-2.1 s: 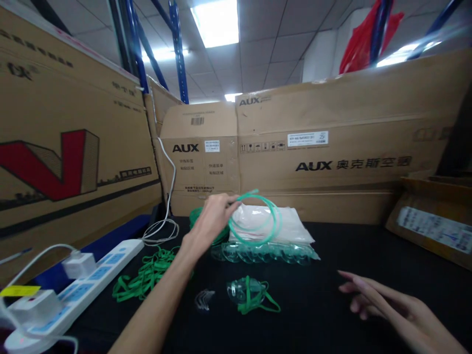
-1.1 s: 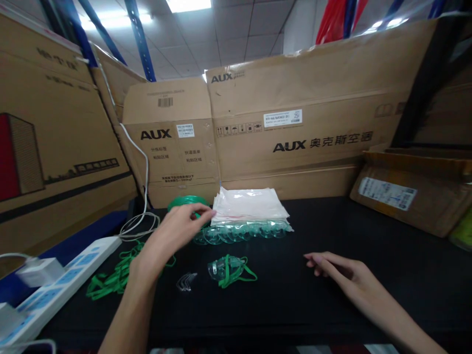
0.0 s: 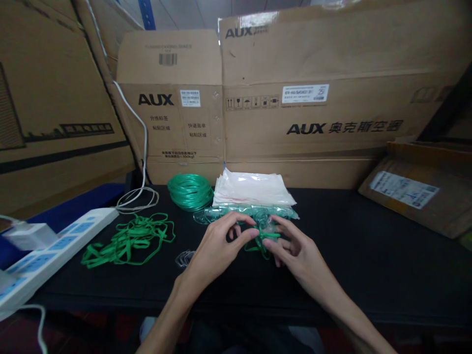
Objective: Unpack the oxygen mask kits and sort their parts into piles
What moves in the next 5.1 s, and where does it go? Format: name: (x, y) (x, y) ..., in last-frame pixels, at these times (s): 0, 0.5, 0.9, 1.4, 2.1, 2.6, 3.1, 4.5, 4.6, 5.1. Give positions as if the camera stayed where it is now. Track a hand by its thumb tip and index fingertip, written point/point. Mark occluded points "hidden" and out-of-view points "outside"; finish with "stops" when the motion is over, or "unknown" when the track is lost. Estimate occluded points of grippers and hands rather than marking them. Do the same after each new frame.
clear green oxygen mask: (267, 234) (294, 216) (268, 229) (262, 236) (267, 245) (275, 241) (274, 241) (270, 246) stops
green elastic strap: (262, 241) (251, 220) (255, 234) (249, 249) (268, 252) (241, 246) (245, 247) (243, 262) (245, 256) (250, 268)
left hand: (257, 231)/(255, 227) (228, 230)/(227, 228) (258, 244)/(258, 228) (258, 244)/(253, 233) (261, 250)/(261, 253) (235, 234)/(232, 239) (244, 237)/(243, 237) (258, 243)/(255, 247) (258, 243)/(256, 246) (256, 249)/(253, 258)
right hand: (264, 239)/(265, 217) (290, 222)/(298, 206) (268, 238)/(268, 218) (260, 251)/(262, 214) (258, 257)/(260, 238) (268, 248)/(269, 229) (268, 249)/(266, 226) (260, 256)/(258, 228) (262, 256)/(257, 228) (262, 253)/(255, 230)

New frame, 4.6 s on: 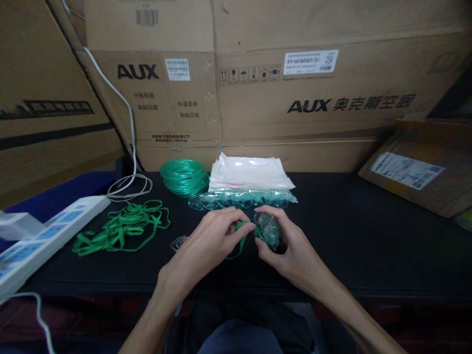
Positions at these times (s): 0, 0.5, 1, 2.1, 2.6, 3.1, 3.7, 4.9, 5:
clear green oxygen mask: (268, 230) (268, 231) (278, 221) (272, 222) (268, 228) (271, 218) (273, 224) (274, 231) (274, 231)
green elastic strap: (240, 240) (246, 252) (257, 264) (145, 221) (153, 221) stops
left hand: (254, 226)/(253, 230) (253, 232)/(249, 241) (253, 252)/(249, 270) (139, 189)/(121, 189) (266, 213)/(261, 237) (262, 212)/(267, 217) (261, 218)/(264, 216) (268, 224)/(272, 215) (267, 225)/(272, 217)
right hand: (258, 240)/(253, 212) (259, 236)/(252, 214) (271, 225)/(267, 202) (261, 228)/(267, 200) (264, 236)/(254, 218) (267, 220)/(264, 207) (268, 222)/(261, 215) (268, 224)/(261, 226) (268, 225)/(259, 227)

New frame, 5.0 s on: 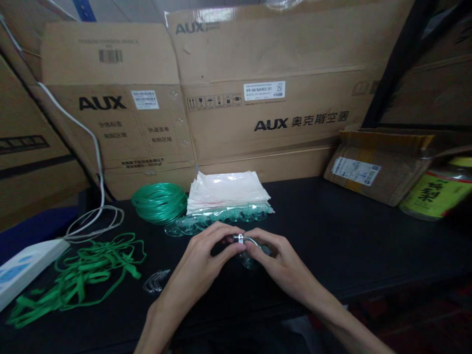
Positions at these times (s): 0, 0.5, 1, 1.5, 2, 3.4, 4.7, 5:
clear green oxygen mask: (251, 251) (254, 244) (259, 243) (261, 245) (250, 252) (237, 251) (275, 196) (273, 204)
metal nose clip: (240, 239) (246, 232) (250, 229) (254, 233) (242, 246) (176, 249) (162, 278) (162, 278)
left hand: (244, 246)/(248, 236) (242, 239)/(243, 238) (251, 237)/(252, 239) (251, 240)/(254, 245) (245, 259)/(249, 235) (183, 255)/(177, 243) (254, 207)/(255, 200) (255, 214)/(256, 207)
right hand: (244, 245)/(237, 249) (250, 235)/(244, 235) (256, 234)/(246, 227) (255, 233)/(244, 227) (247, 235)/(247, 237) (236, 255)/(232, 248) (274, 203)/(274, 192) (274, 211)/(270, 199)

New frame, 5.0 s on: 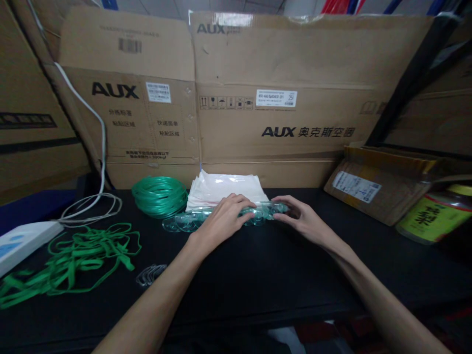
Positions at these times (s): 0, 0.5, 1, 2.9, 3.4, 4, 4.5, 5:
clear green oxygen mask: (274, 208) (270, 210) (264, 213) (269, 217) (269, 217) (269, 217) hidden hidden
stack of nested clear green masks: (188, 222) (188, 222) (188, 222) (188, 222) (188, 222) (188, 222) (199, 220) (202, 219)
left hand: (256, 216)/(257, 210) (255, 216)/(257, 209) (254, 216)/(257, 210) (277, 245)/(253, 256) (274, 247)/(252, 257) (236, 195)/(233, 208) (184, 217)/(175, 209) (183, 219)/(181, 211)
right hand: (275, 215)/(272, 203) (273, 218)/(268, 202) (273, 218)/(263, 208) unknown

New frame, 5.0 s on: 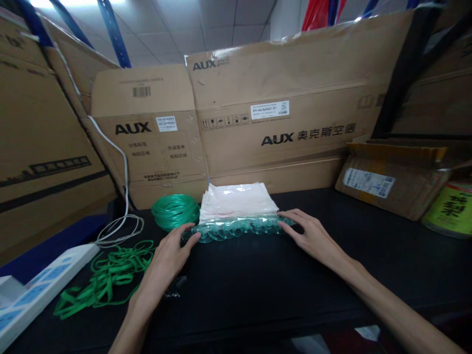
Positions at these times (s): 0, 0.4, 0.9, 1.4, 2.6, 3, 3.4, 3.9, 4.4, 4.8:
stack of nested clear green masks: (261, 225) (261, 225) (262, 228) (260, 227) (214, 255) (214, 254) (197, 247) (201, 246) (206, 248) (206, 246)
stack of nested clear green masks: (214, 231) (215, 231) (216, 232) (229, 229) (223, 231) stops
left hand: (197, 232)/(194, 225) (192, 232)/(193, 224) (190, 233)/(194, 229) (227, 226)/(232, 218) (193, 238)/(198, 228) (193, 253)/(201, 241) (176, 244)/(182, 233) (178, 244)/(181, 232) (180, 240)/(184, 234) (194, 245)/(194, 229)
right hand: (280, 223)/(274, 215) (283, 220)/(277, 214) (280, 224)/(278, 217) (263, 231)/(259, 217) (216, 266)/(212, 237) (240, 258)/(233, 240) (224, 252)/(220, 235) (247, 246)/(244, 244) (237, 249)/(237, 250) (251, 238)/(250, 234)

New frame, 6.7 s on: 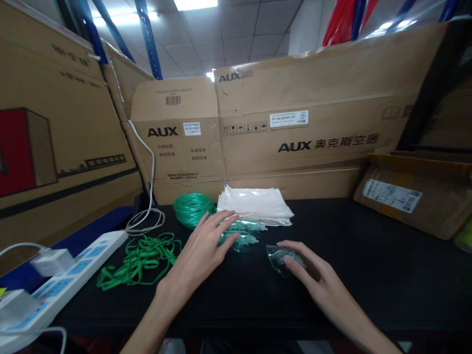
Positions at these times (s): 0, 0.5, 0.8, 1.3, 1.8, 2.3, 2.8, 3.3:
clear green oxygen mask: (282, 260) (268, 278) (268, 278) (268, 277) (268, 276) (267, 278) (266, 278) (264, 274)
metal nose clip: hidden (199, 273) (201, 271) (214, 270) (249, 273) (249, 272) (248, 272) (251, 268)
left hand: (236, 237)/(240, 219) (201, 286)/(207, 261) (204, 283)/(210, 265) (221, 285)/(226, 265) (255, 284)/(260, 262) (257, 283)/(256, 264) (253, 280)/(256, 263) (248, 266)/(243, 276)
right hand: (285, 256)/(277, 249) (272, 280)/(260, 264) (272, 279)/(260, 263) (270, 278)/(260, 261) (260, 277)/(257, 269) (260, 278)/(257, 270) (261, 278)/(258, 268) (261, 283)/(258, 266)

